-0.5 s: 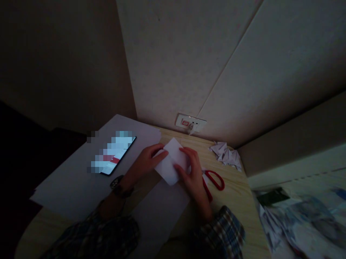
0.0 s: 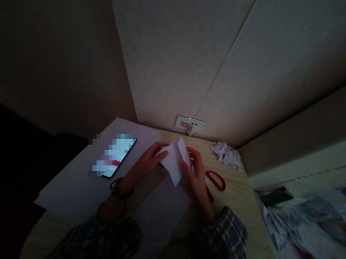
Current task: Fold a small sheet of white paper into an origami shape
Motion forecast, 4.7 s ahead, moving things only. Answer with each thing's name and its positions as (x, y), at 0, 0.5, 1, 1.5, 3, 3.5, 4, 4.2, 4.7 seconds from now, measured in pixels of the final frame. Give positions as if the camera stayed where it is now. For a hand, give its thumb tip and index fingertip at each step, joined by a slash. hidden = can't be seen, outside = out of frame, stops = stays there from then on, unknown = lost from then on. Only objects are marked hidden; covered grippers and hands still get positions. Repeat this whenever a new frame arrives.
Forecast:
small white origami paper: (176, 160) (177, 155) (170, 154) (173, 157) (174, 167) (174, 164) (174, 163) (172, 165) (172, 165)
left hand: (169, 151)/(169, 147) (173, 162)/(170, 151) (170, 153)/(166, 150) (168, 150)/(164, 150) (174, 163)/(170, 161) (171, 159)/(168, 156) (172, 161)/(172, 158) (172, 162)/(173, 157) (172, 160)/(173, 161)
right hand: (182, 161)/(186, 149) (184, 160)/(186, 150) (182, 164)/(179, 154) (188, 162)/(180, 156) unknown

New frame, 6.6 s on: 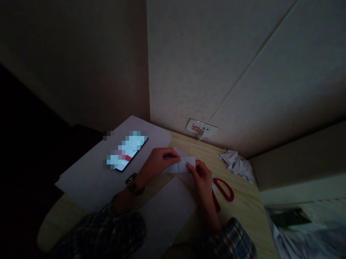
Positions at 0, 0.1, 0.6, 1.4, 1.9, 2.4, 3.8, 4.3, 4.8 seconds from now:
right hand: (188, 164)/(188, 171) (188, 164)/(189, 172) (186, 166)/(186, 169) (186, 166)/(187, 170) (182, 169)/(183, 163) (181, 170)/(185, 162) (184, 167)/(193, 156) (182, 168)/(185, 152) (181, 169)/(175, 166)

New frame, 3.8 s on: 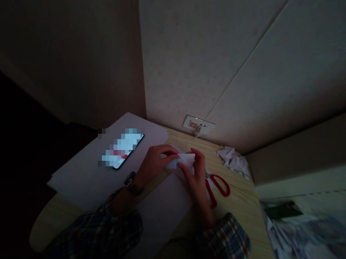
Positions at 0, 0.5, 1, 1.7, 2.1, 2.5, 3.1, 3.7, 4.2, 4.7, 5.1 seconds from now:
left hand: (181, 156)/(180, 158) (180, 157)/(179, 158) (181, 159)/(180, 160) (182, 161)/(181, 159) (181, 157)/(176, 157) (181, 159)/(180, 152) (174, 158)/(182, 150) (183, 166)/(184, 147) (180, 156)/(182, 152) (178, 154)/(181, 150) (178, 152)/(180, 146)
right hand: (181, 163)/(190, 152) (179, 165)/(182, 148) (178, 165)/(171, 163) (175, 166)/(173, 168) (177, 164)/(176, 171) (183, 161)/(179, 170) (181, 162)/(185, 155) (187, 160)/(187, 156) (189, 160)/(186, 162) (183, 161)/(182, 156) (185, 162)/(183, 158)

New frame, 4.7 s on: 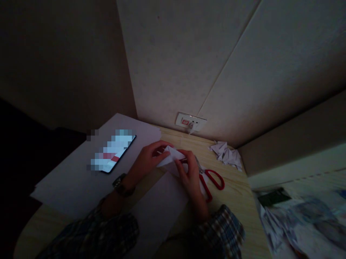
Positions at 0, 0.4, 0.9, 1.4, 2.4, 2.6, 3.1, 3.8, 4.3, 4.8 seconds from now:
left hand: (171, 153)/(174, 148) (171, 150)/(173, 144) (171, 149)/(175, 145) (175, 158)/(175, 145) (171, 152)/(174, 146) (170, 152)/(174, 147) (170, 154)/(175, 151) (167, 154)/(167, 140) (169, 155)/(169, 151) (167, 150)/(166, 146)
right hand: (177, 159)/(175, 154) (179, 160)/(176, 156) (181, 159)/(178, 156) (181, 159)/(180, 158) (179, 160)/(181, 152) (182, 158)/(182, 151) (183, 157)/(184, 156) (182, 158)/(186, 155) (179, 160)/(177, 159) (172, 165)/(174, 153)

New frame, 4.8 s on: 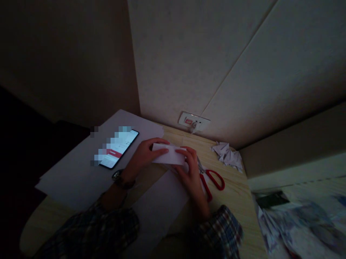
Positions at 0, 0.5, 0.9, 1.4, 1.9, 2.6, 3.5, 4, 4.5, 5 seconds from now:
small white origami paper: (169, 154) (173, 153) (176, 148) (178, 149) (177, 149) (176, 154) (172, 157) (177, 153) stops
left hand: (169, 149)/(169, 145) (167, 146)/(168, 143) (168, 139)/(172, 142) (174, 157)/(173, 144) (172, 148)/(169, 145) (170, 145)/(166, 148) (169, 146)/(167, 142) (169, 145)/(167, 141) (172, 151)/(173, 136) (169, 150)/(171, 141)
right hand: (174, 164)/(176, 152) (179, 161)/(180, 152) (181, 159)/(183, 151) (184, 159)/(186, 149) (183, 159)/(185, 150) (184, 158)/(184, 151) (183, 157)/(182, 148) (180, 159)/(184, 148) (192, 154)/(187, 152) (191, 154)/(186, 153)

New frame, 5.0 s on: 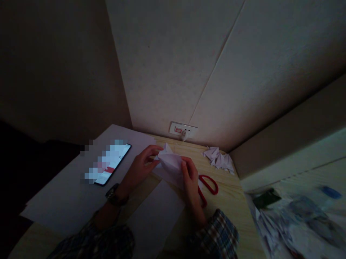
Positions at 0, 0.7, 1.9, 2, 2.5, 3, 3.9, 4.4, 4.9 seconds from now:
small white origami paper: (170, 160) (166, 164) (166, 168) (167, 165) (165, 165) (168, 162) (170, 161) stops
right hand: (182, 161)/(177, 161) (176, 165)/(171, 167) (171, 168)/(169, 169) (172, 167)/(171, 168) (175, 166)/(173, 168) (180, 165)/(180, 169) (180, 163)/(182, 166) (179, 167)/(181, 162) (185, 166)/(186, 163)

